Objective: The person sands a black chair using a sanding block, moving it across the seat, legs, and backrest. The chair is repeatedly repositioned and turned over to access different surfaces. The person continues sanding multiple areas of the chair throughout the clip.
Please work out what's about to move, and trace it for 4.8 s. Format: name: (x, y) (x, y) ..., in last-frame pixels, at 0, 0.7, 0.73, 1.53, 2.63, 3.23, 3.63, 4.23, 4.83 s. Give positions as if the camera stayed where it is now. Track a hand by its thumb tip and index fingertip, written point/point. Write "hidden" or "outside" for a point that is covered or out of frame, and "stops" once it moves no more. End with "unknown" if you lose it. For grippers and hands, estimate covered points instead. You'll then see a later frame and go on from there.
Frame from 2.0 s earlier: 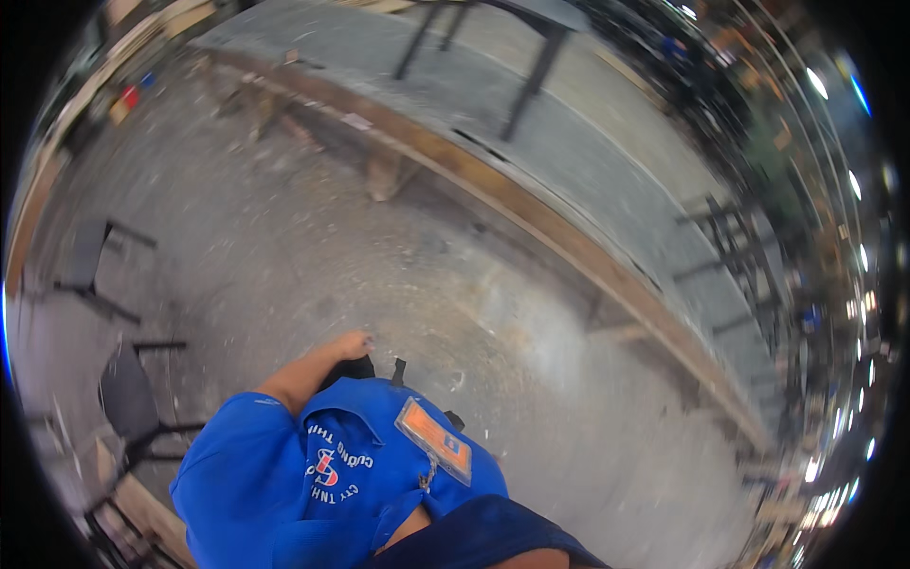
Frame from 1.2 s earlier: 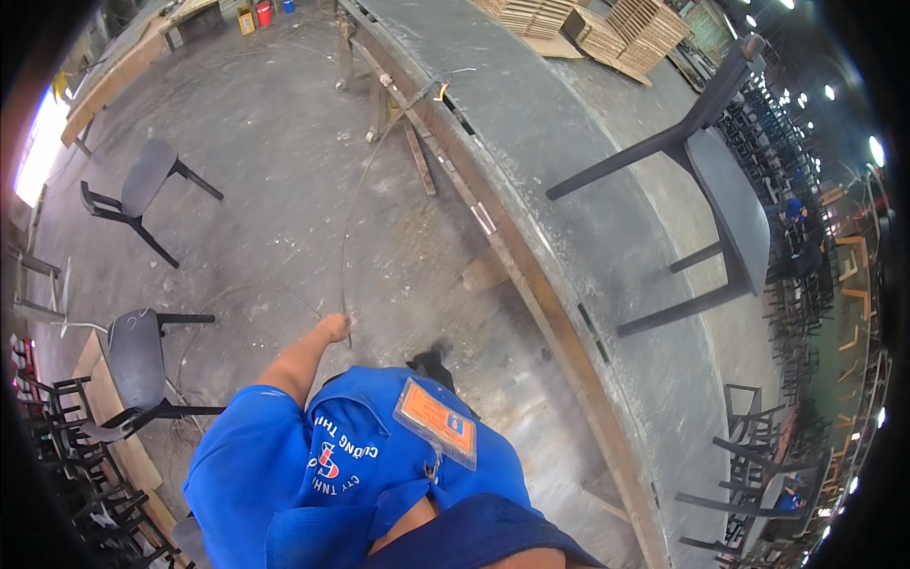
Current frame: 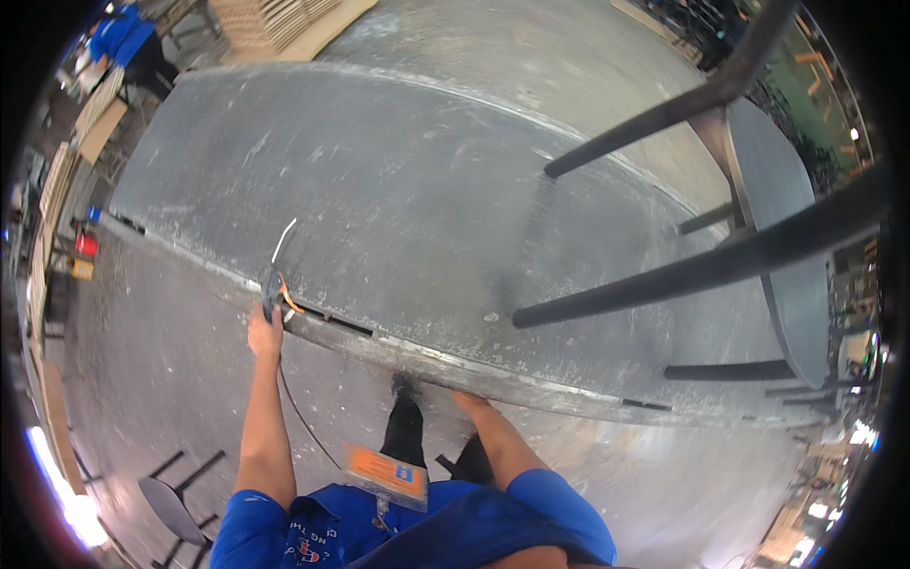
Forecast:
black wooden chair: (775, 228) (775, 228) (775, 228) (753, 196) (754, 183) (763, 214) (757, 212) (738, 202) (689, 179)
air blow gun with hose: (273, 284) (630, 469) (635, 470) outside (410, 416) (300, 282) (297, 290) (292, 297) (292, 297)
white folded sandpaper: hidden (801, 391) (814, 382) hidden hidden (821, 336) (812, 362) (805, 352) (807, 345)
left hand: (277, 308)/(263, 308) (597, 462)/(597, 428) (610, 463)/(606, 422) (747, 553)/(735, 520) (425, 402)/(401, 392) (308, 278)/(291, 284) (319, 292)/(293, 289) (689, 198)/(654, 148) (650, 168)/(597, 137)
right hand: (450, 376)/(451, 364) (785, 401)/(791, 392) (797, 387)/(803, 378) (803, 272)/(789, 277) (809, 273)/(806, 283) (817, 327)/(812, 327) (813, 361)/(823, 362) (799, 354)/(809, 333) (815, 350)/(809, 321)

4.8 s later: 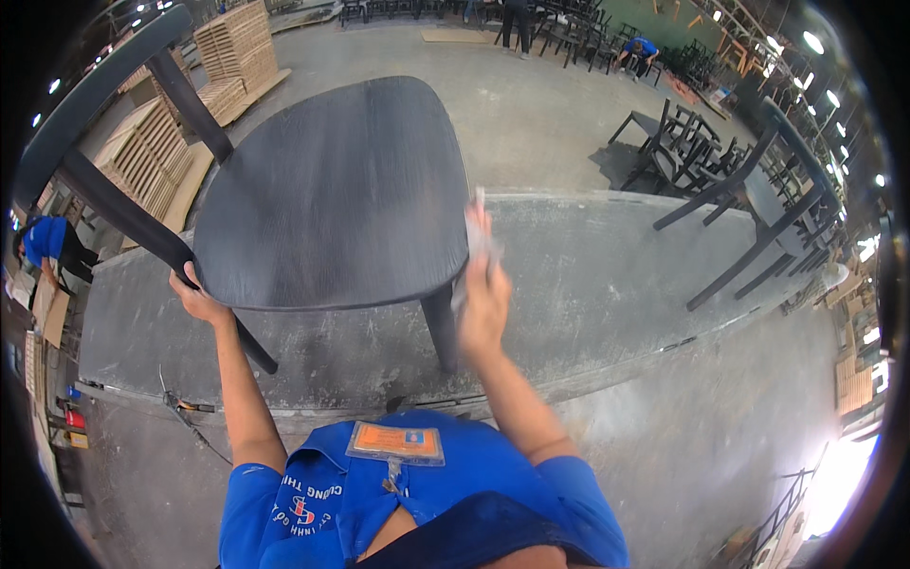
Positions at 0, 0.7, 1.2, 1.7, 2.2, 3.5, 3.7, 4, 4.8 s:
black wooden chair: (338, 199) (340, 209) (346, 224) (346, 229) (349, 213) (354, 180) (350, 179) (355, 178) (355, 173)
white folded sandpaper: (475, 253) (491, 238) (476, 139) (412, 70) (470, 117) (335, 289) (245, 265) (286, 281) (415, 288)
left hand: (188, 263)/(178, 264) (188, 270)/(175, 270) (191, 274)/(179, 276) (197, 280)/(181, 286) (199, 267)/(183, 270) (224, 261)/(196, 252) stops
right hand: (480, 250)/(471, 224) (477, 231)/(476, 210) (473, 136)/(464, 135) (397, 76)/(396, 81) (460, 117)/(457, 117) (322, 315)/(288, 297) (252, 296)/(230, 280) (289, 318)/(254, 298) (367, 289)/(339, 270)

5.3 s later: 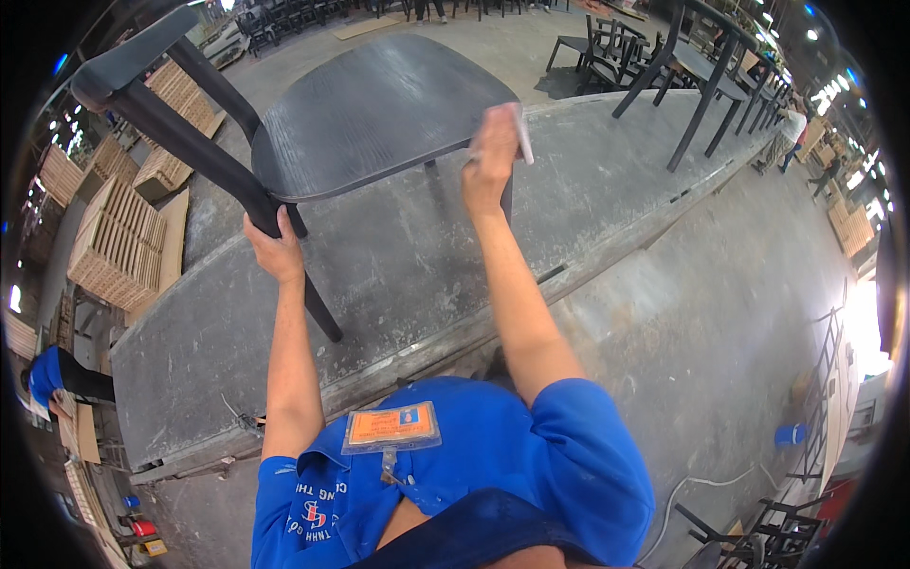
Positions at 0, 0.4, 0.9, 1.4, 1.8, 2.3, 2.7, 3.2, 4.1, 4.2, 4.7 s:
black wooden chair: (384, 117) (384, 119) (388, 123) (384, 121) (387, 115) (394, 103) (357, 118) (343, 131) (340, 134) (340, 134) (324, 129)
white folded sandpaper: (518, 135) (489, 146) (523, 120) (579, 197) (568, 208) (516, 150) hidden hidden (367, 267) (322, 282) (236, 218)
left hand: (283, 208)/(247, 213) (282, 208)/(243, 212) (277, 210)/(240, 218) (262, 215)/(236, 218) (282, 189)/(253, 190) (369, 211)/(321, 217) (205, 222)/(209, 205) (249, 145)/(245, 143) (361, 296)/(351, 268) (342, 298)/(327, 278) (242, 219)/(233, 200)
right hand: (476, 144)/(492, 110) (442, 154)/(447, 120) (500, 142)/(511, 104) (573, 199)/(602, 164) (574, 205)/(574, 187) (512, 164)/(501, 156) (520, 181)/(500, 178) (534, 172)/(529, 165) (389, 282)/(382, 276) (345, 297)/(335, 288) (355, 136)/(352, 128)

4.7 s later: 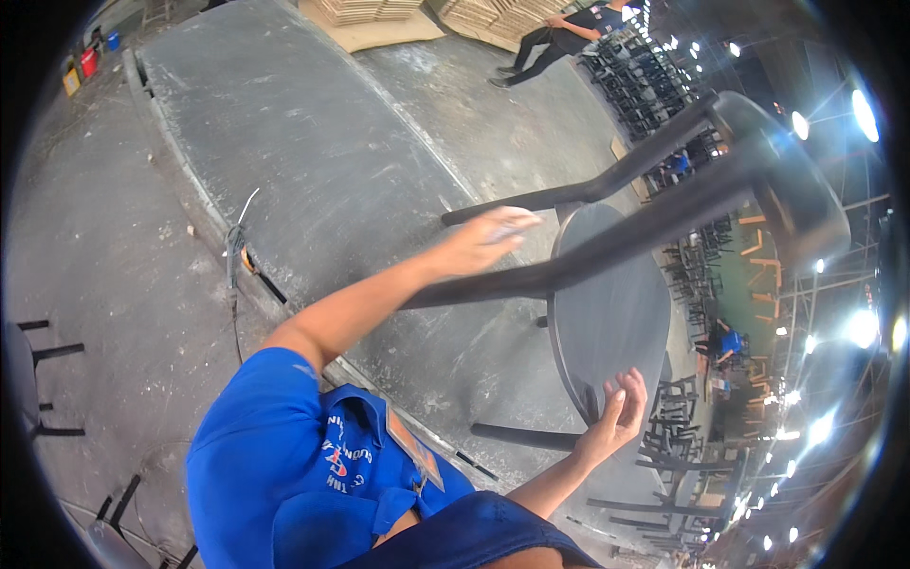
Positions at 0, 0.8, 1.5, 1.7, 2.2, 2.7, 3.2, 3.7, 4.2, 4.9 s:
black wooden chair: (609, 313) (612, 305) (603, 313) (605, 318) (584, 317) (621, 455) (614, 423) (634, 443) (638, 452) (599, 394)
white folded sandpaper: (512, 228) (552, 251) (545, 254) (483, 256) (439, 248) (529, 305) (599, 352) (595, 413) (599, 428) (580, 454)
left hand: (513, 239)/(533, 221) (554, 259)/(579, 226) (529, 268)/(563, 257) (486, 264)/(519, 257) (462, 252)/(470, 228) (587, 335)/(588, 326) (602, 365)/(601, 347) (594, 417)/(615, 391) (598, 434)/(617, 404) (581, 457)/(592, 437)
right hand: (623, 391)/(626, 379) (617, 384)/(613, 386) (613, 383)/(609, 382) (614, 389)/(616, 387) (571, 440)/(569, 421) (575, 546)/(565, 533) (540, 405)/(551, 403) (626, 512)/(642, 507) (629, 522)/(637, 505) (673, 428)/(664, 403)

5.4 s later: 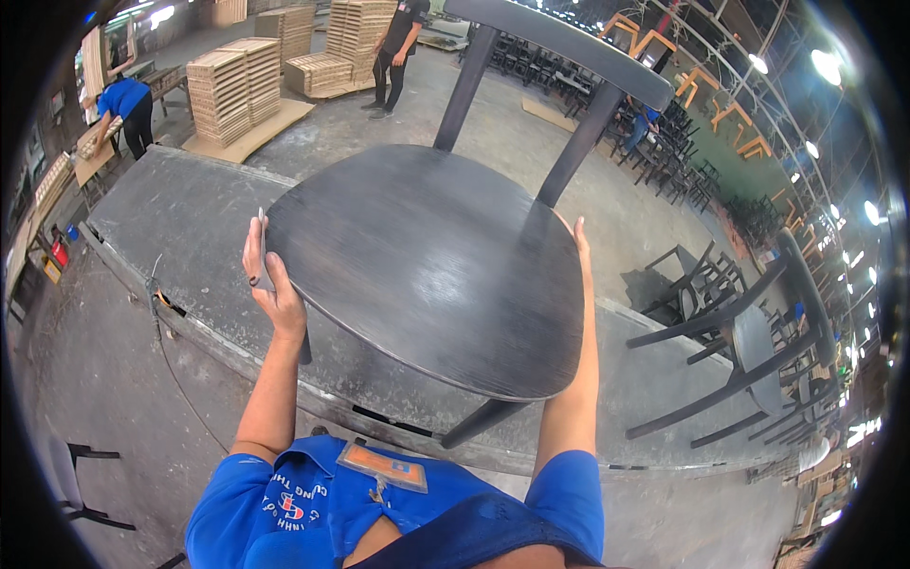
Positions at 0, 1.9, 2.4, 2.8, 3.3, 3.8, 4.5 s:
black wooden chair: (434, 267) (411, 249) (411, 249) (411, 249) (446, 224) (459, 144) (487, 111)
air blow gun with hose: (155, 289) (155, 296) (179, 179) (344, 41) (402, 166) (350, 281) (327, 188)
white folded sandpaper: (260, 246) (404, 440) (515, 476) (508, 418) (460, 360) (498, 301) (536, 245)
left hand: (272, 252)/(258, 220) (169, 319)/(160, 320) (176, 191)/(195, 184) (344, 52)/(343, 42) (360, 207)/(373, 154) (329, 293)/(330, 242) (339, 204)/(332, 202)
right hand: (575, 233)/(548, 225) (388, 448)/(397, 434) (496, 463)/(520, 465) (470, 417)/(504, 404) (460, 360)/(467, 366) (514, 275)/(516, 286) (535, 239)/(539, 250)

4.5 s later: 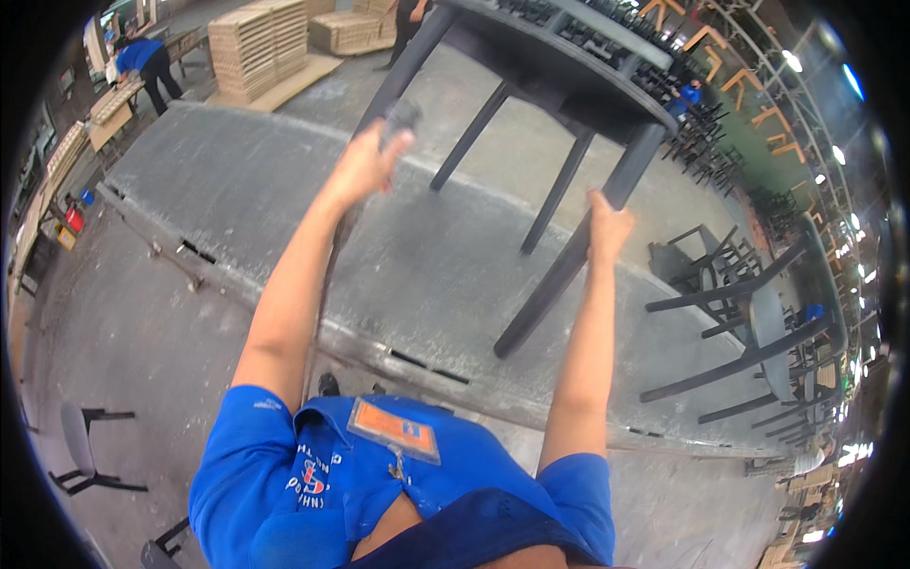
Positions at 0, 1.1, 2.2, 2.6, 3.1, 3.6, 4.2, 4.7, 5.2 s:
black wooden chair: (555, 68) (554, 66) (573, 74) (559, 62) (553, 55) (552, 60) (578, 62) (526, 60) (589, 58)
air blow gun with hose: (400, 122) (452, 245) (402, 313) (461, 191) (412, 202) (280, 294) (199, 244) (190, 247) (190, 247)
white folded sandpaper: (593, 198) hidden (601, 156) (601, 157) (602, 159) hidden hidden hidden hidden
left hand: (413, 137)/(399, 138) (448, 256)/(435, 233) (408, 343)/(402, 320) (475, 217)/(452, 192) (434, 214)/(414, 210) (288, 302)/(279, 299) (205, 251)/(198, 250) (234, 311)/(233, 312) (221, 300)/(220, 304)
right hand: (593, 192)/(594, 203) (593, 176)/(595, 187) (602, 148)/(605, 159) (598, 159)/(599, 169) (602, 150)/(604, 161) (619, 139)/(615, 150) (645, 172)/(654, 190) (586, 146)/(604, 157) (672, 185)/(675, 200)

